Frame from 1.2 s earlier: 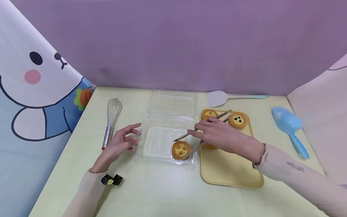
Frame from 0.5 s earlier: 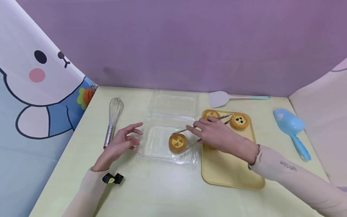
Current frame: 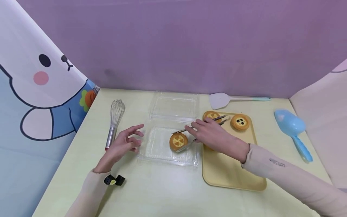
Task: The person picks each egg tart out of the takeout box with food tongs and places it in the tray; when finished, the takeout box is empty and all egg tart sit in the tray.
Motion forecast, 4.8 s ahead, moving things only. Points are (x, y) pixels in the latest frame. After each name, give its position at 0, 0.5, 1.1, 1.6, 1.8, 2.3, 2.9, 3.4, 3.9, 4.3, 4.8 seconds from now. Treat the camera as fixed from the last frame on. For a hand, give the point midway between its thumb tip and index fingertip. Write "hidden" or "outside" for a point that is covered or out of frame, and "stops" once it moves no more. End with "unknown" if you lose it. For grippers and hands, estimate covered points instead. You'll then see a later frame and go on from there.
metal food tongs: (201, 131) (200, 128) (200, 129) (206, 130) (212, 128) (249, 127) (287, 141) (285, 148) stops
egg tart with yellow wedge topping: (179, 142) (177, 138) (177, 138) (180, 135) (185, 133) (214, 126) (246, 134) (246, 141) stops
right hand: (190, 134) (189, 133) (190, 131) (194, 130) (201, 130) (232, 127) (266, 138) (265, 144) stops

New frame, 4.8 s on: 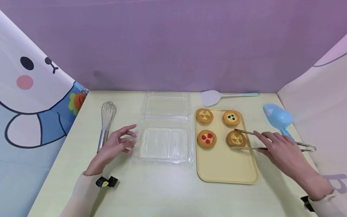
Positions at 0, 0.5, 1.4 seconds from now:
right hand: (256, 141) (258, 140) (269, 140)

